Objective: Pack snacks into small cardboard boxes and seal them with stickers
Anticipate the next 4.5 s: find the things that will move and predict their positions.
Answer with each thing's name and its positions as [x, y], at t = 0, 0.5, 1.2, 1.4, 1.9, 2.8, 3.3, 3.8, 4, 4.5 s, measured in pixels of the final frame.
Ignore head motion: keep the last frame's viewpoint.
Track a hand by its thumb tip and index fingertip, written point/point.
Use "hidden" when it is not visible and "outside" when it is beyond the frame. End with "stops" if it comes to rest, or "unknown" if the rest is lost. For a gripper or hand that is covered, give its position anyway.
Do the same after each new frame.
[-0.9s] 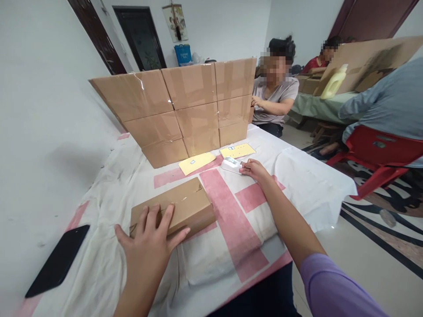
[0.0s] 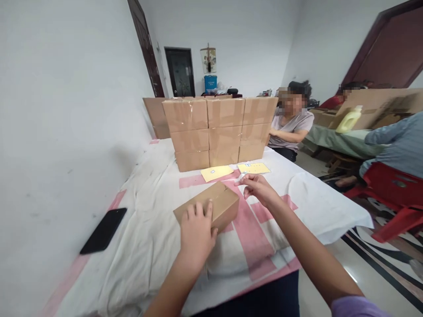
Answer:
small brown cardboard box: [208, 208] [212, 207] [215, 207] stops
strip of clear tape: [235, 183] [214, 200] [205, 197] [206, 197] [206, 199] [202, 202] [207, 201] [207, 203] [208, 202] [212, 201]
left hand: [211, 225]/[209, 203] [224, 223]/[215, 210] [232, 225]/[221, 210] [230, 226]/[222, 211] [230, 226]/[221, 211] [229, 225]/[221, 211] [229, 227]/[221, 210] [228, 226]/[222, 210] [229, 226]/[221, 210] [229, 227]/[223, 213]
right hand: [240, 183]/[246, 186] [217, 201]/[227, 199] [211, 200]/[211, 195] [212, 200]/[213, 196] [208, 200]/[213, 199] [205, 202]/[210, 199] [206, 201]/[210, 201] [207, 204]/[211, 202] [207, 205]/[215, 203] [212, 205]/[224, 194]

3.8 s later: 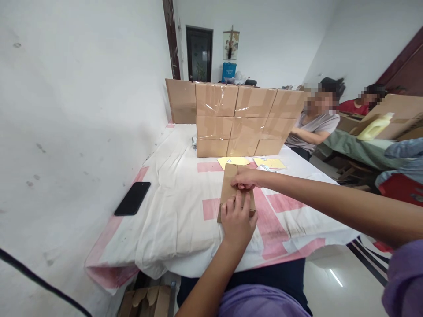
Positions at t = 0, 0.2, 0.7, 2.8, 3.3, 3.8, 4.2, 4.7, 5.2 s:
small brown cardboard box: [237, 192] [237, 192] [237, 191] hidden hidden [231, 185] stops
yellow sticker sheet with blue edging: [270, 163] [270, 163] [270, 163] [270, 163] [266, 165] [280, 152] [286, 164] [302, 233] [307, 245]
small white and blue label sticker: hidden hidden hidden hidden hidden [287, 149] [287, 149] [259, 204] [261, 210]
right hand: [232, 186]/[238, 185] [232, 188]/[241, 186] [238, 188]/[249, 180] [269, 167]/[261, 165] [264, 164]/[263, 158] [288, 149]/[286, 152] [297, 167]/[293, 171] [305, 202]/[295, 206] [308, 210]/[300, 218]

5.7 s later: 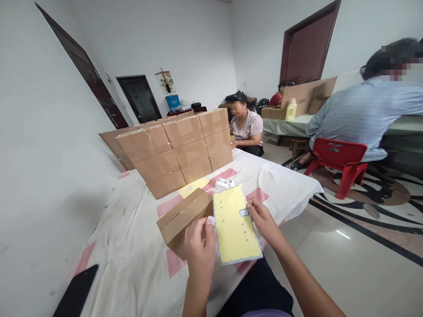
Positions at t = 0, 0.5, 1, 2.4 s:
yellow sticker sheet with blue edging: [235, 225] [256, 189] stops
small white and blue label sticker: [211, 221] [205, 220] [215, 240] [199, 215]
left hand: [208, 222]/[213, 224] [200, 221]/[203, 223] [210, 238]/[202, 230] [162, 246]/[161, 222]
right hand: [247, 203]/[247, 210] [260, 185]/[264, 181] [207, 233]/[214, 239] [197, 215]/[199, 214]

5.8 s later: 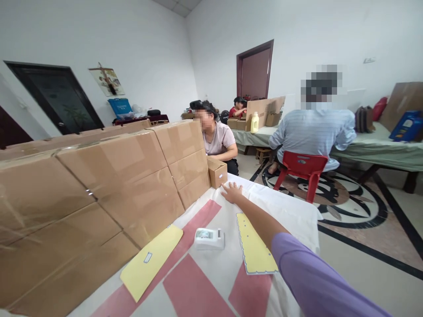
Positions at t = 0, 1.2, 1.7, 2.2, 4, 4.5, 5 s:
white and dark green snack packet: hidden [16, 306] [16, 306] outside outside outside outside
right hand: [220, 192]/[223, 184] [222, 199]/[227, 192] [195, 206]/[198, 205] outside outside outside outside

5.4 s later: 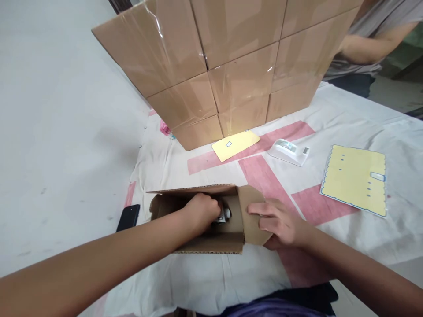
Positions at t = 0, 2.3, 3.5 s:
small brown cardboard box: [206, 219] [222, 245] [218, 233]
right hand: [257, 229]/[258, 230] [254, 220]/[239, 197] [366, 188]/[383, 174]

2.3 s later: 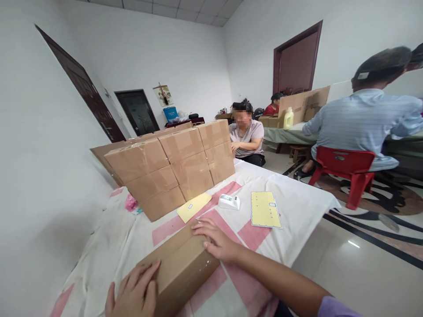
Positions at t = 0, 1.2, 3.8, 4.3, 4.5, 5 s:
small brown cardboard box: [178, 266] [179, 267] hidden hidden hidden [171, 241]
yellow sticker sheet with blue edging: [265, 209] [260, 206] [237, 181] [234, 186] [234, 185] [233, 182]
right hand: [202, 247]/[192, 236] [267, 211]/[271, 201] [224, 184]/[222, 182] [228, 182]/[228, 179] [228, 182]/[227, 179] [228, 197]/[234, 199]

